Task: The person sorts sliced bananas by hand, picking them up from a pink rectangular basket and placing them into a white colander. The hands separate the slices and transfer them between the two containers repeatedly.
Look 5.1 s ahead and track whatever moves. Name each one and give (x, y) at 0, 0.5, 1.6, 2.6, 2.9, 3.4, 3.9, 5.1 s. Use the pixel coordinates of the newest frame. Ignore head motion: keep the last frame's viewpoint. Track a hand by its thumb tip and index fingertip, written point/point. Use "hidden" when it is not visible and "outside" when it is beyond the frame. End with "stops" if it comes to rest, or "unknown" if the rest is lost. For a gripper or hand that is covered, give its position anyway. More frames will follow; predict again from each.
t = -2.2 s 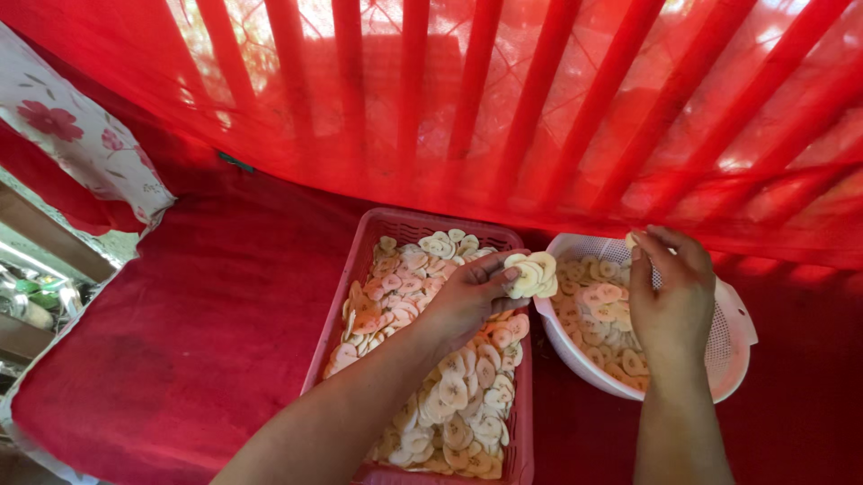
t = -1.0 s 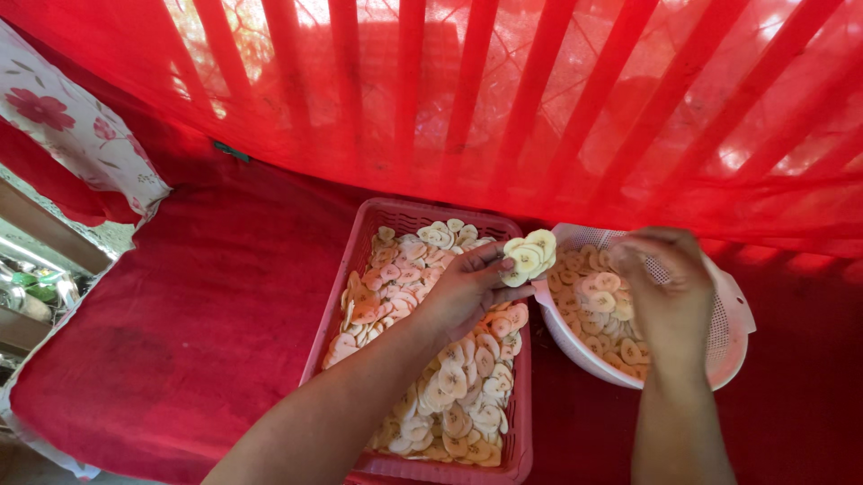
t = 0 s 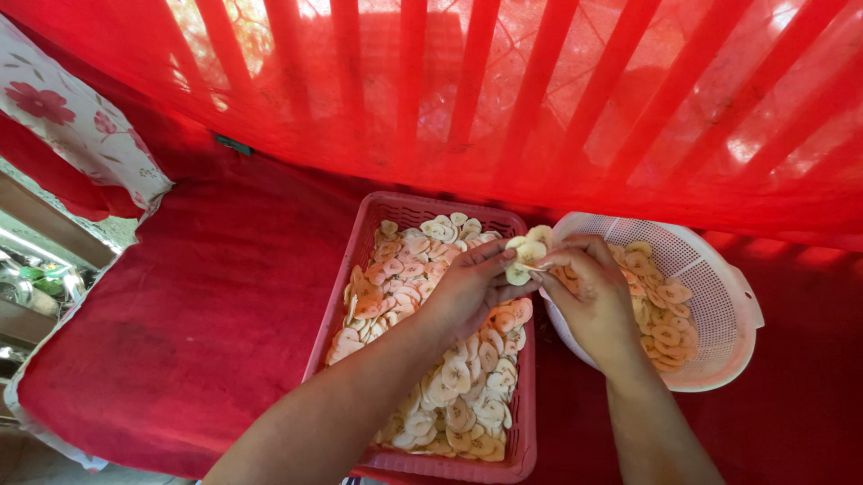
bunch of banana slices: (529, 255) (531, 254) (527, 246) (524, 242) (525, 248) (523, 262) (527, 264) (542, 267)
left hand: (511, 249)/(527, 247) (509, 257)/(523, 245) (504, 250)/(523, 239) (497, 251)/(512, 238) (510, 260)/(519, 243) (518, 264)/(526, 256) (523, 265)/(523, 259) (534, 281)/(542, 259)
right hand: (536, 279)/(543, 261) (620, 247)/(624, 234) (607, 249)/(617, 231) (563, 256)/(557, 241) (585, 251)/(578, 233) (545, 270)/(541, 251) (543, 274)/(549, 251) (551, 266)/(552, 248)

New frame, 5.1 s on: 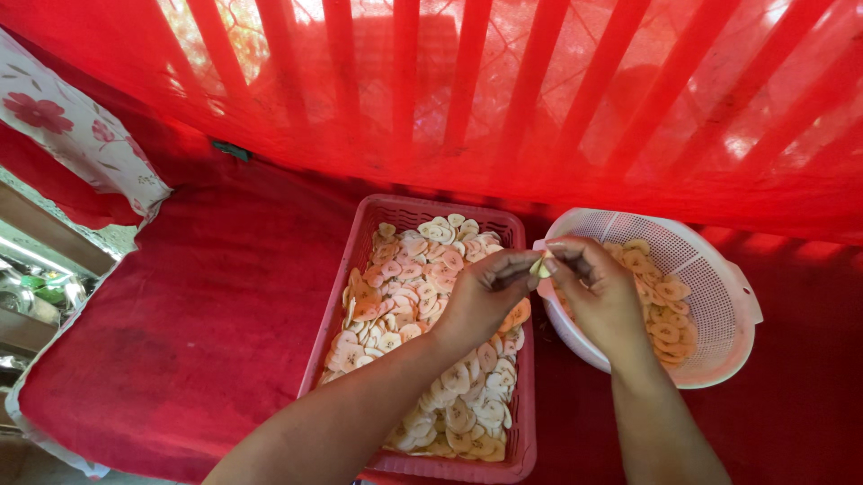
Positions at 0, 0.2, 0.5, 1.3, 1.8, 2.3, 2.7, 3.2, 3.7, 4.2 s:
bunch of banana slices: hidden hidden hidden hidden hidden (455, 280) (456, 263) (495, 267) (503, 284) (490, 249)
left hand: (532, 281)/(540, 259) (519, 263)/(530, 250) (516, 263)/(529, 246) (526, 271)/(533, 259) (435, 265)/(447, 245) (431, 280)/(469, 276) (455, 262)/(463, 248) (489, 278)/(506, 259) (496, 288)/(518, 273) (484, 247)/(500, 244)
right hand: (548, 265)/(549, 247) (574, 255)/(570, 240) (588, 248)/(591, 236) (563, 261)/(563, 242) (657, 226)/(655, 218) (634, 232)/(633, 226) (610, 240)/(607, 233) (522, 278)/(516, 248) (538, 280)/(527, 259) (600, 250)/(614, 216)

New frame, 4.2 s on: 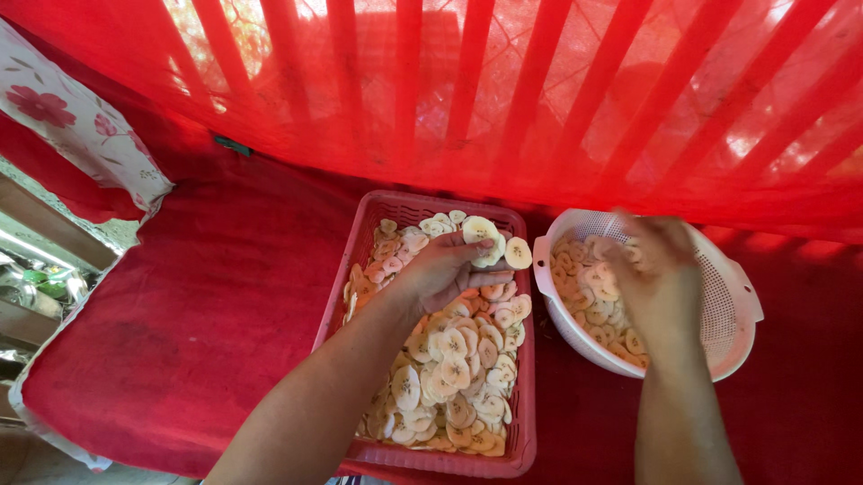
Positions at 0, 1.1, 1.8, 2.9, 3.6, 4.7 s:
bunch of banana slices: (491, 244) (524, 291) (520, 253) (492, 237) (554, 258) hidden
left hand: (485, 243)/(501, 240) (521, 302)/(548, 284) (509, 270)/(532, 248) (491, 250)/(503, 215) (516, 280)/(521, 234) (462, 371)/(489, 338)
right hand: (601, 245)/(615, 211) (561, 259)/(556, 250) (529, 277)/(529, 252) (617, 238)/(636, 220) (567, 257)/(564, 244) (650, 227)/(655, 217)

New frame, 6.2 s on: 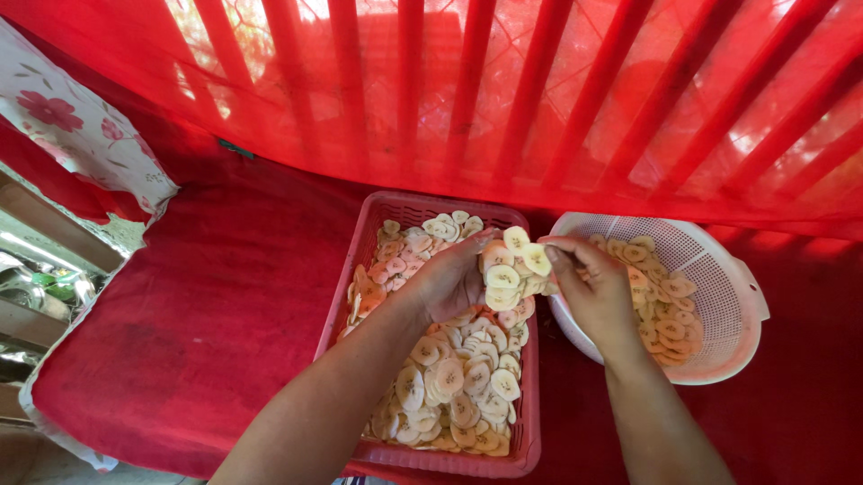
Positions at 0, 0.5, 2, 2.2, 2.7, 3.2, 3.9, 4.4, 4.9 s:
large bunch of banana slices: (514, 271) (514, 271) (519, 271) (517, 266) (505, 255) (509, 257) (518, 264) (518, 257) (519, 254)
left hand: (488, 229)/(521, 242) (501, 249)/(514, 242) (513, 257)/(515, 256) (512, 253)/(513, 249) (489, 239)/(502, 233) (495, 254)/(508, 233) (510, 280)/(523, 233) (501, 254)/(517, 226) (523, 278)/(531, 237)
right hand: (547, 255)/(540, 246) (573, 247)/(569, 238) (608, 235)/(606, 220) (582, 250)/(578, 236) (615, 238)/(619, 228) (520, 283)/(525, 265) (534, 272)/(539, 244) (555, 264)/(555, 252) (525, 271)/(539, 247)

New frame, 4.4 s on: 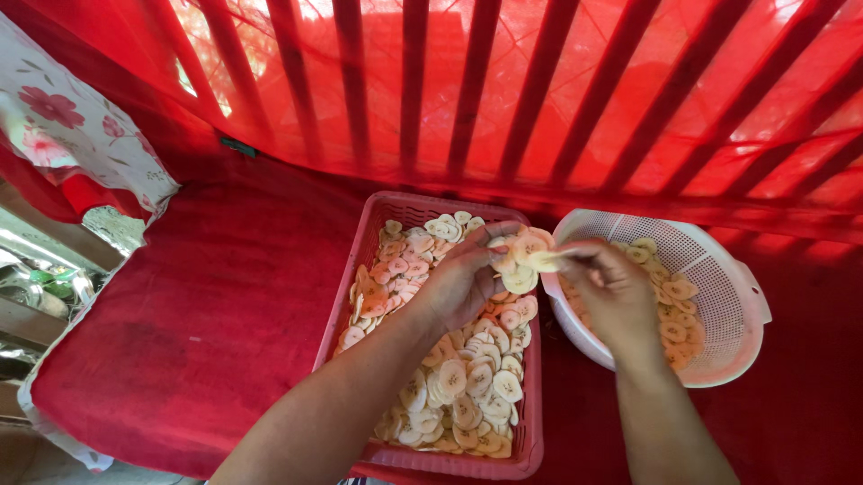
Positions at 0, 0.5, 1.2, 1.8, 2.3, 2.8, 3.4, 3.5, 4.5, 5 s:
left hand: (505, 254)/(520, 226) (526, 278)/(534, 237) (511, 260)/(516, 236) (532, 269)/(535, 260) (524, 260)/(527, 254) (514, 253)/(525, 240) (521, 277)/(524, 233) (523, 277)/(525, 233) (512, 265)/(516, 222) (520, 265)/(521, 227)
right hand: (559, 264)/(558, 252) (528, 271)/(543, 247) (557, 260)/(551, 243) (546, 270)/(548, 261) (574, 252)/(577, 239) (623, 235)/(628, 224) (534, 271)/(533, 251) (542, 271)/(538, 249) (546, 271)/(540, 255) (568, 278)/(561, 252)

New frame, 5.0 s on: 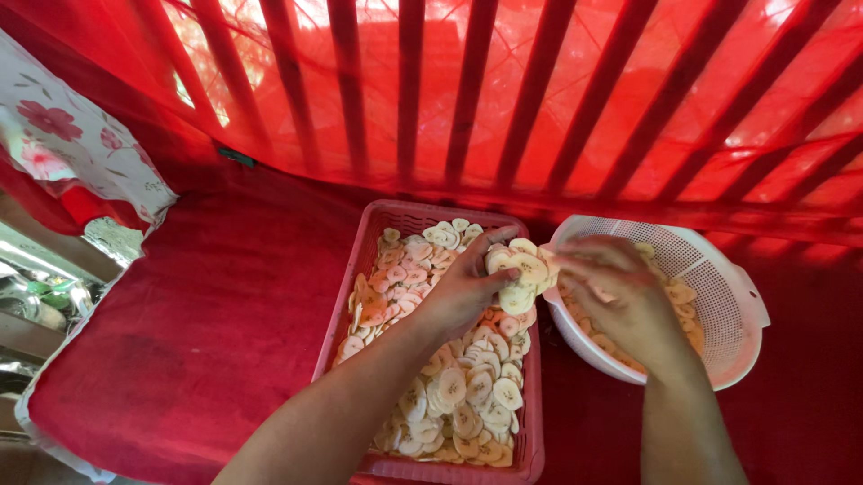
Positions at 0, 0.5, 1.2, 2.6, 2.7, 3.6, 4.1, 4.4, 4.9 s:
large bunch of banana slices: (520, 272) (520, 271) (514, 277) (521, 275) (521, 273) (519, 269) (520, 263) (522, 266) (526, 293)
left hand: (517, 270)/(517, 233) (509, 256)/(517, 232) (499, 248)/(527, 242) (516, 285)/(515, 237) (513, 285)/(516, 235) (511, 284)/(512, 229) (511, 286)/(511, 225) (508, 279)/(517, 226) (513, 295)/(527, 251)
right hand: (565, 284)/(558, 257) (620, 243)/(614, 223) (514, 286)/(515, 260) (578, 265)/(577, 242) (617, 251)/(613, 233) (594, 265)/(594, 239) (545, 271)/(541, 254) (653, 234)/(655, 209) (532, 291)/(520, 269)

